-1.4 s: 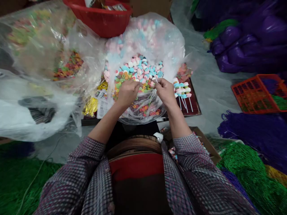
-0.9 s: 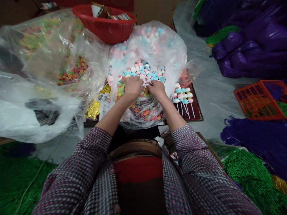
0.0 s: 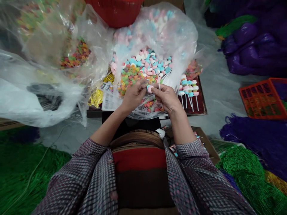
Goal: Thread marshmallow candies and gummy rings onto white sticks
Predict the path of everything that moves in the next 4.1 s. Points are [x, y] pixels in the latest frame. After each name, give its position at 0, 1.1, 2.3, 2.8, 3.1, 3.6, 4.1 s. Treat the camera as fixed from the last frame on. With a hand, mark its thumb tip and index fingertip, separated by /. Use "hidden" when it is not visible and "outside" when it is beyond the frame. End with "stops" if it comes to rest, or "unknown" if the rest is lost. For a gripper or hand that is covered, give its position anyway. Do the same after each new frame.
white lollipop stick: [160, 87] [146, 103] [147, 105] [147, 107] [146, 103] [152, 93] [155, 95]
pink, white and blue marshmallow: [150, 89] [139, 93] [141, 98] [144, 100] [147, 104] [155, 99] [157, 99]
left hand: [147, 89]/[148, 84] [141, 92]/[140, 93] [144, 98]/[141, 97] [143, 101]/[144, 96] [147, 104]/[149, 100] [144, 100]/[141, 101] [145, 99]/[142, 100]
right hand: [149, 87]/[150, 89] [146, 107]/[141, 107] [148, 108]/[143, 110] [146, 110]/[144, 112] [146, 107]/[149, 117] [155, 100]/[155, 108] [157, 101]/[156, 108]

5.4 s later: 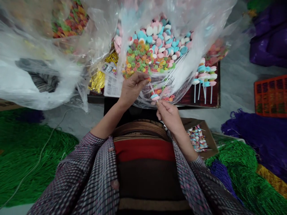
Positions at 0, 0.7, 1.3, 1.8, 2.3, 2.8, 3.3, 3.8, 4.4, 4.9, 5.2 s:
white lollipop stick: [153, 92] [155, 89] [154, 87] [154, 88] [187, 83] [190, 76] [188, 75] [186, 77] [183, 76] [183, 77] [172, 81]
pink, white and blue marshmallow: [155, 97] [156, 92] [157, 91] [157, 95] [186, 90] [188, 84] [186, 83] [184, 84] [182, 84] [181, 84] [173, 87]
orange gummy ring: [149, 79] [154, 83] [154, 88] [155, 92] [187, 85] [189, 80] [187, 78] [185, 79] [183, 80] [182, 80] [173, 84]
left hand: [148, 80]/[148, 77] [152, 83]/[154, 79] [150, 81]/[149, 76] [146, 74]/[143, 73] [173, 95]/[172, 94] [154, 87]/[150, 90] [159, 55]/[160, 51] [154, 57]/[157, 56] [158, 59]/[161, 57] [144, 82]/[143, 82] [144, 80]/[143, 83]
right hand: [155, 100]/[150, 106] [155, 97]/[150, 101] [157, 99]/[151, 97] [158, 99]/[154, 105] [185, 92]/[179, 97] [184, 86]/[179, 90] [185, 84]/[177, 88] [183, 85]/[175, 90] [180, 86]/[173, 90] [179, 86]/[174, 90] [173, 91]/[168, 97]

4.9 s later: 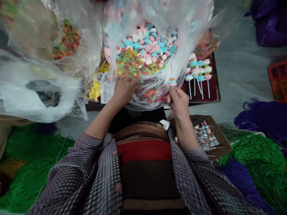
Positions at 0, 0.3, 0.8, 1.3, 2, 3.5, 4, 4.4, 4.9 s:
white lollipop stick: [172, 76] [161, 81] [148, 90] [152, 91] [153, 56] [149, 87] stops
pink, white and blue marshmallow: [172, 83] [163, 87] [153, 96] [153, 93] hidden [153, 93] [153, 94] [150, 96] [150, 96]
orange gummy ring: [172, 79] [162, 84] [151, 93] [152, 90] hidden [150, 89] [150, 91] [148, 91] [149, 93]
pink and white marshmallow: hidden hidden hidden hidden hidden [143, 75] [142, 75] [146, 79] [150, 89]
left hand: [137, 85]/[137, 86] [137, 84]/[137, 86] [143, 76]/[138, 78] [147, 81]/[146, 82] [147, 65]/[148, 65] [144, 73]/[144, 74] [144, 75]/[143, 73] [144, 82]/[147, 76] [146, 94]/[155, 85]
right hand: [169, 86]/[166, 90] [163, 92]/[160, 98] [153, 100]/[150, 106] [152, 96]/[148, 102] [153, 57]/[152, 57] [151, 98]/[146, 100] [153, 98]/[148, 102] [150, 100]/[145, 104] [146, 96]/[148, 104]

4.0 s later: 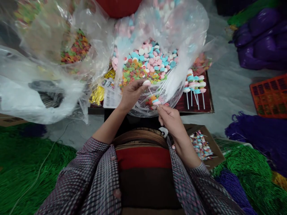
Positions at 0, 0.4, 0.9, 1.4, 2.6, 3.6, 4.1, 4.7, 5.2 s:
white lollipop stick: [153, 97] [152, 99] [152, 97] [146, 75] [151, 75] [148, 96] [150, 97] [148, 92] [150, 88]
pink, white and blue marshmallow: [156, 102] [153, 104] [153, 103] [149, 79] [152, 79] [152, 101] [153, 102] [151, 99] [151, 97]
orange gummy ring: [153, 99] [152, 99] [153, 100] [147, 76] [151, 75] [150, 97] [151, 99] [149, 95] [151, 94]
pink and white marshmallow: [147, 84] [149, 88] [153, 97] [145, 72] [151, 70] [148, 92] [149, 93] [148, 89] [151, 90]
left hand: [149, 85]/[147, 82] [148, 90]/[150, 85] [148, 101]/[157, 94] [139, 82]/[140, 84] [145, 83]/[142, 86] [140, 79]/[137, 82] [144, 80]/[140, 83] [143, 81]/[141, 85] [151, 81]/[155, 87]
right hand: [156, 106]/[150, 109] [154, 107]/[148, 111] [150, 103]/[150, 111] [146, 83]/[148, 88] [144, 84]/[145, 84] [153, 104]/[148, 106] [154, 107]/[148, 109] [149, 103]/[145, 106] [151, 98]/[149, 106]

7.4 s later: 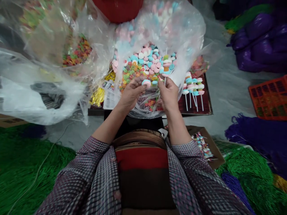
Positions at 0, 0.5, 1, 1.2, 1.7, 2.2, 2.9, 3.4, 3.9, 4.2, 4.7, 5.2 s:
white lollipop stick: hidden [154, 73] [150, 78] [152, 78] [149, 99] [150, 99] [146, 97] [151, 97] [198, 84] stops
pink, white and blue marshmallow: hidden [155, 81] [153, 84] [154, 86] [153, 105] [154, 105] [147, 102] [155, 102] [200, 87] stops
orange gummy ring: hidden [154, 77] [152, 81] [153, 82] [151, 102] [151, 101] [146, 99] [153, 99] [199, 84] [198, 85] hidden hidden
pink and white marshmallow: hidden [153, 71] [150, 77] [152, 77] [149, 97] [149, 97] [145, 95] [149, 96] [197, 81] stops
green gummy ring: hidden [150, 66] [147, 72] [150, 72] [145, 94] [146, 93] [144, 90] [148, 92] [196, 78] hidden hidden hidden
pink, white and blue marshmallow: [146, 84] [148, 88] [147, 92] [143, 91] [142, 86] [143, 87] [143, 87] [147, 89] [195, 76] stops
left hand: [149, 83]/[145, 79] [149, 91]/[148, 87] [148, 92]/[147, 92] [144, 89]/[141, 90] [140, 84]/[140, 83] [144, 89]/[141, 85] [141, 89]/[141, 85] [149, 83]/[146, 83] [141, 85]/[139, 82] [140, 87]/[140, 87] [143, 95]/[145, 95] [143, 94]/[145, 94]

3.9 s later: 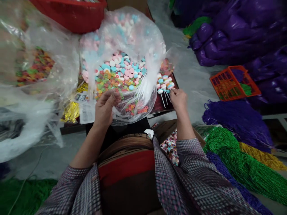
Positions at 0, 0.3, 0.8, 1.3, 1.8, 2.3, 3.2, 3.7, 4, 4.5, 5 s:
white lollipop stick: hidden hidden hidden hidden [116, 102] [127, 113] [131, 110] [136, 83] [133, 87] [148, 79] [149, 83]
left hand: [115, 94]/[113, 91] [115, 96]/[116, 96] [121, 102]/[124, 102] [121, 102]/[124, 101] [109, 100]/[114, 97] [108, 96]/[113, 95] [124, 104]/[123, 106] [120, 102]/[120, 102] [121, 102]/[121, 105] [121, 80]/[125, 81] [124, 77]/[124, 80]
right hand: [173, 90]/[169, 91] [168, 87]/[165, 85] [142, 85]/[140, 88] [130, 89]/[128, 91] [110, 100]/[115, 104] [117, 102]/[120, 104] [126, 109]/[128, 111] [129, 85]/[131, 88] [133, 90]/[132, 90] [137, 79]/[139, 79] [136, 83]/[141, 85]

